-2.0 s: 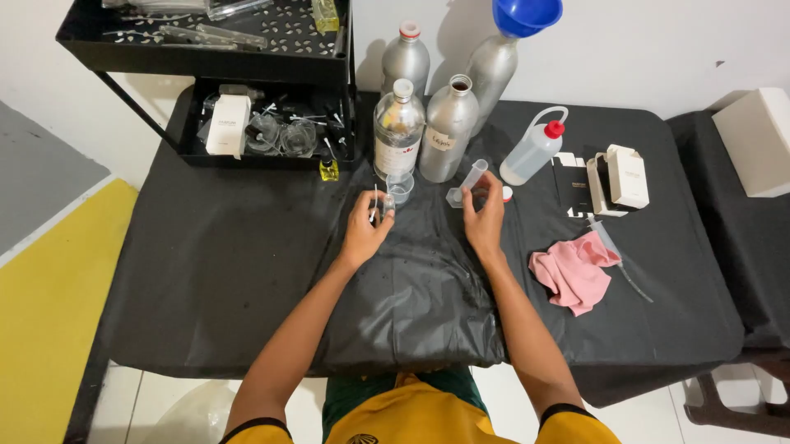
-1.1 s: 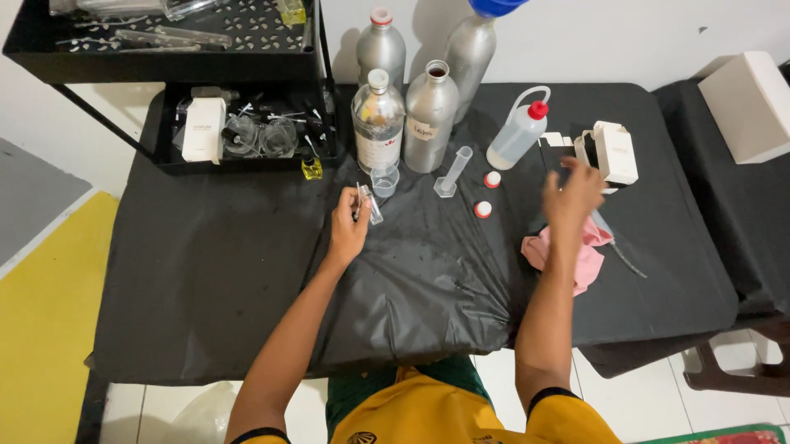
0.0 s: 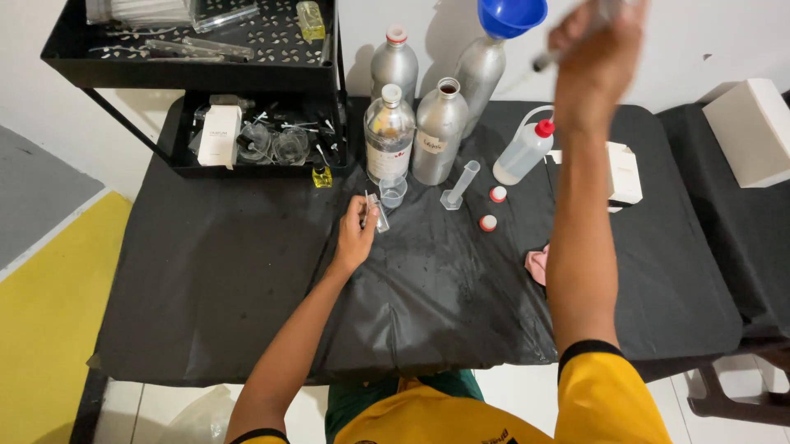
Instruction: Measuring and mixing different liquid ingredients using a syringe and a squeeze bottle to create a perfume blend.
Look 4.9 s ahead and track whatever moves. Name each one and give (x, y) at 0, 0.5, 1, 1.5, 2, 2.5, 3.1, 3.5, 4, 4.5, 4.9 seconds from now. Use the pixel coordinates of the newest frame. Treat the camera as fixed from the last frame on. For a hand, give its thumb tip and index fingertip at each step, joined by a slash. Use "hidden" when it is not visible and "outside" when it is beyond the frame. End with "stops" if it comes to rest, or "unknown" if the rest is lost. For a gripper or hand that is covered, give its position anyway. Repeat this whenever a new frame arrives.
clear plastic syringe with tube: (580, 35) (505, 14) (464, 32) (469, 37) (469, 33) (471, 31) (466, 28) (493, 22) (516, 95) (458, 153) (494, 143)
left hand: (375, 208)/(373, 211) (375, 209)/(373, 210) (375, 208)/(373, 209) (375, 208)/(373, 210) (377, 209)/(371, 211) (378, 210)/(372, 209) (380, 211)/(373, 208) (386, 214)/(380, 204) (393, 221)/(387, 203) (397, 224)/(389, 203) (388, 228)/(387, 204)
right hand: (618, 11)/(602, 4) outside/(512, 5) outside/(470, 5) outside/(468, 1) outside/(467, 6) outside/(468, 11) outside/(471, 32) outside/(508, 11) (625, 74)/(524, 85) (526, 136)/(461, 161) (567, 134)/(497, 156)

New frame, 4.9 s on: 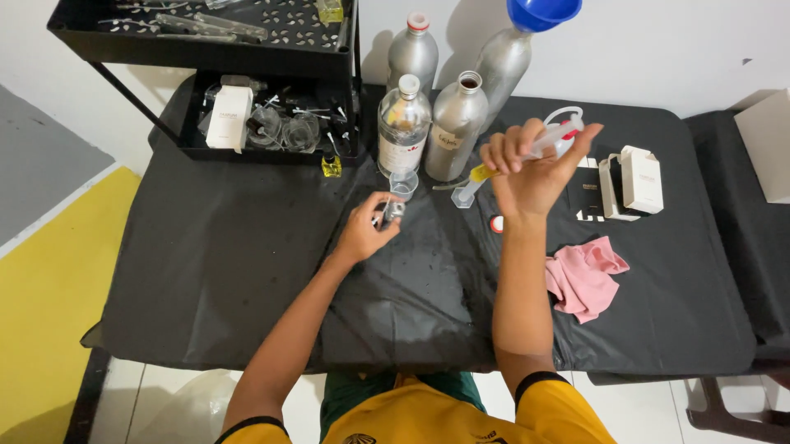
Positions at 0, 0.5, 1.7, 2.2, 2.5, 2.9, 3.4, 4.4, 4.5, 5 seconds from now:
clear plastic syringe with tube: (525, 148) (560, 146) (586, 144) (527, 150) (514, 151) (489, 148) (574, 76) (511, 25) (512, 24) (604, 16)
clear plastic graduated cylinder: (470, 187) (470, 187) (486, 187) (449, 207) (451, 207) (451, 205) (444, 207) stops
small clear glass perfume bottle: (394, 212) (363, 194) stops
spray pump with white dip tube: (378, 218) (358, 204) (459, 202) (413, 216) stops
left hand: (400, 224)/(400, 199) (371, 203)/(364, 181) (478, 198)/(477, 184) (443, 223)/(440, 202) (444, 229)/(441, 211) (443, 226)/(442, 207) (439, 223)/(440, 207) stops
right hand: (601, 140)/(523, 159) (635, 145)/(558, 158) (661, 144)/(579, 154) (597, 128)/(529, 160) (554, 119)/(525, 146) (519, 130)/(497, 123) (620, 60)/(594, 46) outside/(520, 33) outside/(520, 31) (693, 15)/outside

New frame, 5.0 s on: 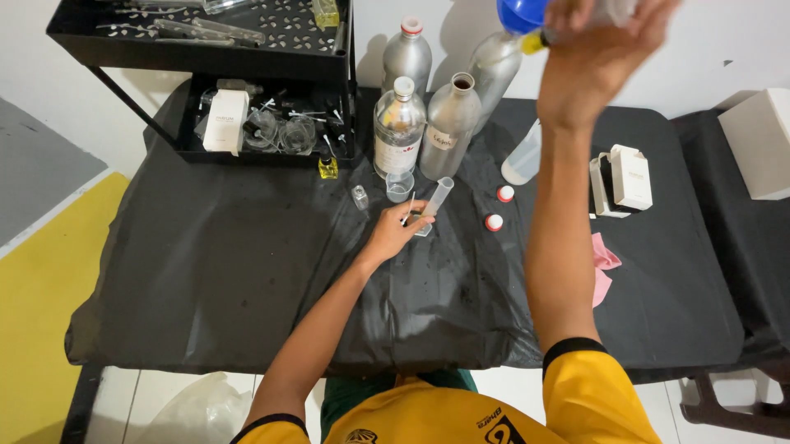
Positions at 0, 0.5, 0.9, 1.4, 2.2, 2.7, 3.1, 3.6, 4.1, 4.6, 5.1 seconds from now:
clear plastic syringe with tube: (586, 19) (543, 127) (511, 139) (488, 149) (469, 148) (478, 152) (469, 150) (473, 146) (482, 148) (471, 149) (467, 149)
right hand: (669, 17)/outside (601, 106)/(548, 107) (570, 118)/(511, 115) (516, 120)/(502, 118) (493, 123)/(474, 118) (519, 121)/(472, 128) (490, 134)/(474, 127) (492, 125)/(482, 113) (528, 124)/(478, 120) (489, 133)/(482, 121) (483, 131)/(483, 116)

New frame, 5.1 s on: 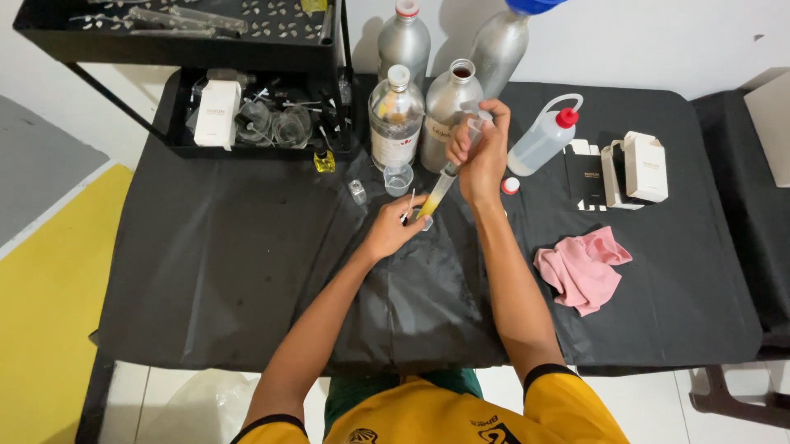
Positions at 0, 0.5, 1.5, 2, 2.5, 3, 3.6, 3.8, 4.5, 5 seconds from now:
clear plastic syringe with tube: (467, 142) (476, 141) (469, 143) (473, 140) (487, 142) (475, 147) (476, 140) (480, 139) (472, 148) (459, 148)
right hand: (484, 122)/(484, 105) (503, 113)/(481, 105) (492, 125)/(486, 103) (502, 115)/(486, 90) (542, 120)/(478, 99) (501, 124)/(480, 113) (498, 114)/(476, 97) (511, 110)/(471, 105) (501, 115)/(475, 125) (465, 121)/(455, 124)

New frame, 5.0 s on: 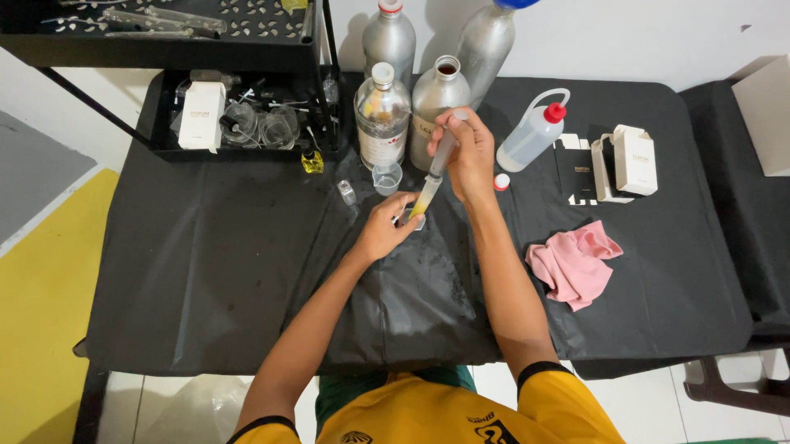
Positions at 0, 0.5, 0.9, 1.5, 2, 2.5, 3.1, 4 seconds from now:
clear plastic syringe with tube: (446, 147) (429, 168) (422, 172) (429, 169) (429, 174) (422, 178) (425, 178) (430, 176)
clear plastic graduated cylinder: (423, 201) (418, 215) stops
spray pump with white dip tube: (397, 218) (402, 197) (395, 197) (398, 199) (397, 201) stops
left hand: (421, 217)/(423, 193) (431, 194)/(426, 181) (428, 193)/(424, 176) (431, 195)/(427, 175) (430, 198)/(425, 186) stops
right hand: (450, 119)/(440, 123) (419, 156)/(415, 159) (417, 162)/(408, 160) (431, 152)/(422, 141) (440, 143)/(419, 157) (423, 154)/(400, 153) (415, 169)/(404, 156) (442, 156)/(420, 124)

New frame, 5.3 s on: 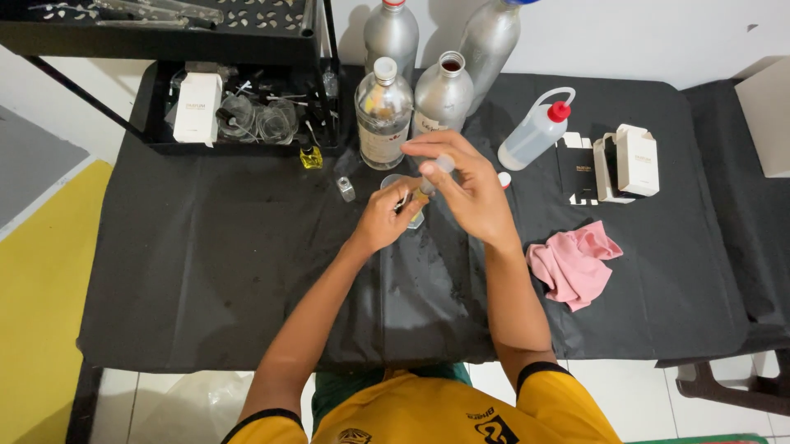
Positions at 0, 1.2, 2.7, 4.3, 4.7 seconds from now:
right hand: (421, 164)/(405, 147) (434, 153)/(431, 115) (415, 166)/(399, 161) (464, 200)/(472, 168) (419, 153)/(411, 147)

